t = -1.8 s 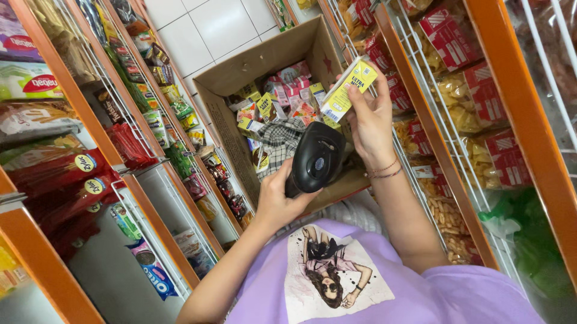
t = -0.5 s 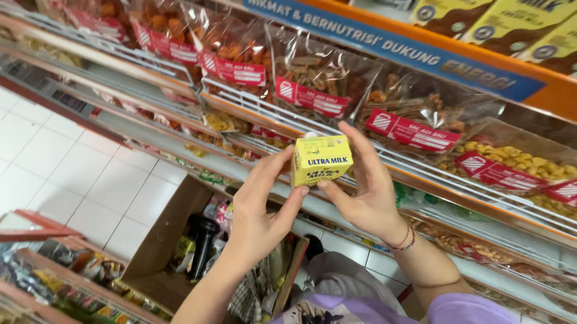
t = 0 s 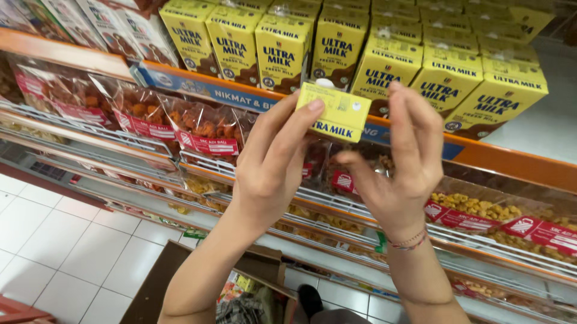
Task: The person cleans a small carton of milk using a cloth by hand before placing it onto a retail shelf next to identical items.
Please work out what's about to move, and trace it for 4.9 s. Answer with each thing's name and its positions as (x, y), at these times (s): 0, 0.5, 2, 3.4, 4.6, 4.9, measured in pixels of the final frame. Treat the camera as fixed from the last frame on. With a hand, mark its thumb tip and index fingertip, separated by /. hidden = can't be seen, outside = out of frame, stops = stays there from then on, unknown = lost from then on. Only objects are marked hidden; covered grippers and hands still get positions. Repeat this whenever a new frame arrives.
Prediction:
yellow Ultra Milk carton: (333, 112) (338, 69) (332, 52) stops
yellow Ultra Milk carton: hidden hidden hidden hidden (301, 295) (434, 276)
left hand: (302, 133)/(316, 102) (305, 84)/(324, 40) (282, 178)/(294, 151) (214, 293)/(195, 281) (297, 301)/(287, 276) (412, 290)/(410, 257)
right hand: (337, 145)/(386, 95) (353, 89)/(382, 42) (312, 145)/(324, 111) (227, 292)/(233, 289) (307, 309)/(307, 271) (423, 286)/(440, 244)

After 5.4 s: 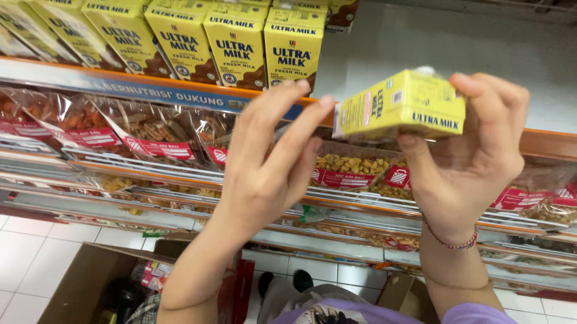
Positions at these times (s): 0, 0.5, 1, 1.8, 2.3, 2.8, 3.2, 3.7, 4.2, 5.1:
yellow Ultra Milk carton: (399, 108) (381, 24) (377, 10) (350, 29) hidden hidden hidden hidden hidden hidden
yellow Ultra Milk carton: (165, 279) (165, 279) (165, 279) (165, 279) (165, 279) (165, 279) (171, 287) (132, 273) (146, 275) (148, 298)
olive green cloth: (178, 304) (178, 304) (178, 304) (178, 304) (178, 304) (178, 304) (178, 304) (178, 304) (123, 305) (105, 304)
left hand: (307, 136)/(322, 102) (303, 52)/(316, 5) (313, 42)/outside (212, 151)/(221, 131) outside/(38, 320) (176, 298)/(161, 274) (175, 299)/(159, 274) (121, 297)/(124, 294) (124, 318)/(129, 313) (122, 318)/(91, 297)
right hand: (404, 128)/(450, 90) (381, 43)/outside (384, 41)/(405, 18) (294, 159)/(334, 134) (112, 274)/(107, 261) (125, 282)/(119, 277) (127, 278)/(122, 271) (127, 292)/(125, 274) (146, 263)/(137, 272) (141, 296)/(135, 275)

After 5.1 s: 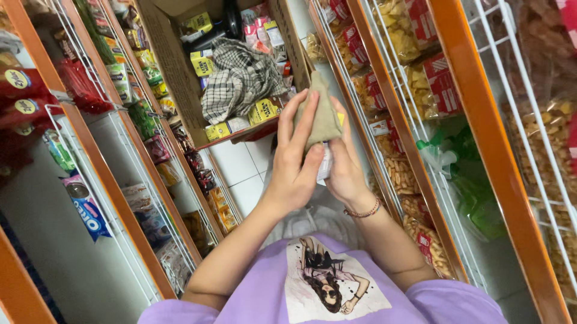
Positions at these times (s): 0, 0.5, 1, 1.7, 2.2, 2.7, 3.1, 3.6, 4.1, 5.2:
yellow Ultra Milk carton: (330, 135) (343, 121) (359, 97) (305, 31) (219, 30) (281, 33) (325, 33) (325, 66) (313, 66) (294, 82)
olive green cloth: (318, 115) (329, 135) (324, 151) (241, 77) outside (226, 25) (253, 56) (221, 25) stops
black and white checked cloth: (239, 79) (239, 79) (239, 79) (239, 79) (239, 79) (239, 79) (239, 79) (238, 88) (246, 74) (235, 6)
left hand: (323, 146)/(314, 95) (333, 174)/(335, 141) (319, 186)/(334, 160) (230, 111)/(247, 75) (221, 35)/outside (239, 68)/(250, 35) (250, 72)/(261, 57) (254, 119)/(271, 74) (251, 102)/(269, 77) (270, 93)/(275, 55)
right hand: (334, 131)/(332, 97) (348, 126)/(333, 100) (392, 84)/(364, 57) (332, 38)/(326, 8) (268, 44)/(263, 26) (300, 41)/(310, 0) (357, 41)/(330, 19) (335, 65)/(328, 49) (335, 63)/(340, 36) (308, 78)/(290, 62)

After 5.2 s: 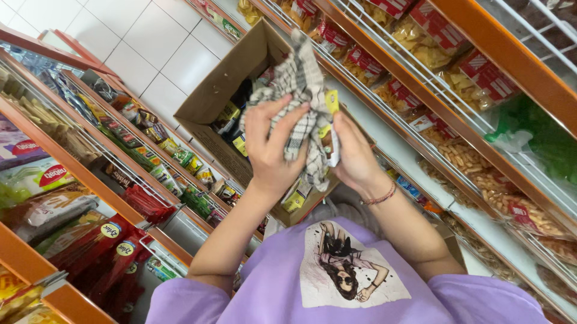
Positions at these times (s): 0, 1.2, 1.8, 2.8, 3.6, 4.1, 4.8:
black handheld barcode scanner: (240, 101) (240, 101) (240, 101) (240, 101) (240, 101) (284, 79) (310, 103)
yellow Ultra Milk carton: (330, 126) (328, 102) (339, 120) (356, 48) (349, 74) (350, 79) (353, 67)
black and white checked cloth: (296, 108) (312, 139) (306, 136) (329, 121) (331, 140) stops
left hand: (314, 143)/(311, 113) (312, 144)/(303, 127) (308, 135)/(305, 99) (331, 114)/(309, 88) (283, 106)/(280, 98) (281, 100)/(277, 94) (332, 139)/(314, 120)
right hand: (338, 116)/(316, 108) (340, 108)/(347, 77) (343, 121)/(320, 106) (343, 64)/(381, 22) (346, 83)/(359, 48) (347, 85)/(358, 52) (352, 69)/(353, 44)

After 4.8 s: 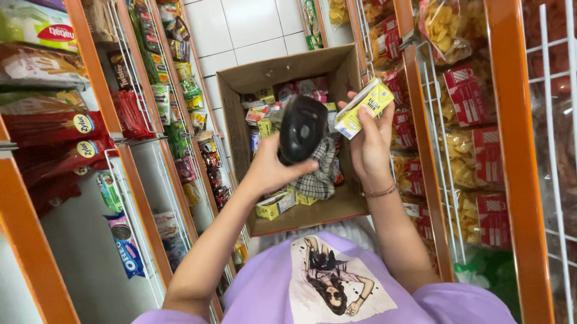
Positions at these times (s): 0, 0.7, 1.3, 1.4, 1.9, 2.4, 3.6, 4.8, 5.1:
black handheld barcode scanner: (301, 129) (314, 154) (296, 114) stops
yellow Ultra Milk carton: (364, 108) (361, 108) (375, 117) (387, 121) outside hidden hidden hidden hidden
left hand: (313, 166)/(306, 140) (313, 189)/(312, 162) (329, 135)/(328, 109) (353, 141)/(362, 109) outside unknown
right hand: (361, 110)/(374, 86) (356, 109)/(381, 90) (364, 118)/(395, 90) (389, 129)/(418, 89) outside unknown

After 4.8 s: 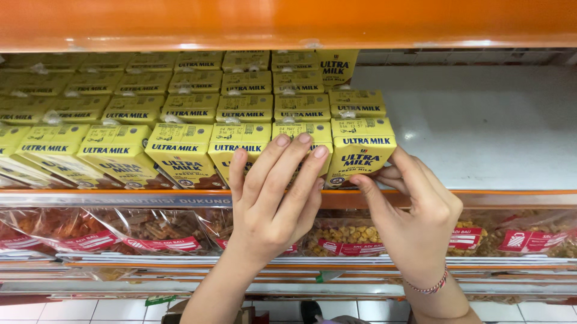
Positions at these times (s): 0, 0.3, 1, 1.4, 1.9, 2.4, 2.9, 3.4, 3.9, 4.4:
left hand: (310, 174)/(319, 148) (312, 172)/(321, 146) outside outside outside outside outside outside outside outside
right hand: (360, 172)/(383, 143) (357, 174)/(380, 147) outside outside outside outside (173, 323)/(164, 318) outside/(164, 319) outside outside

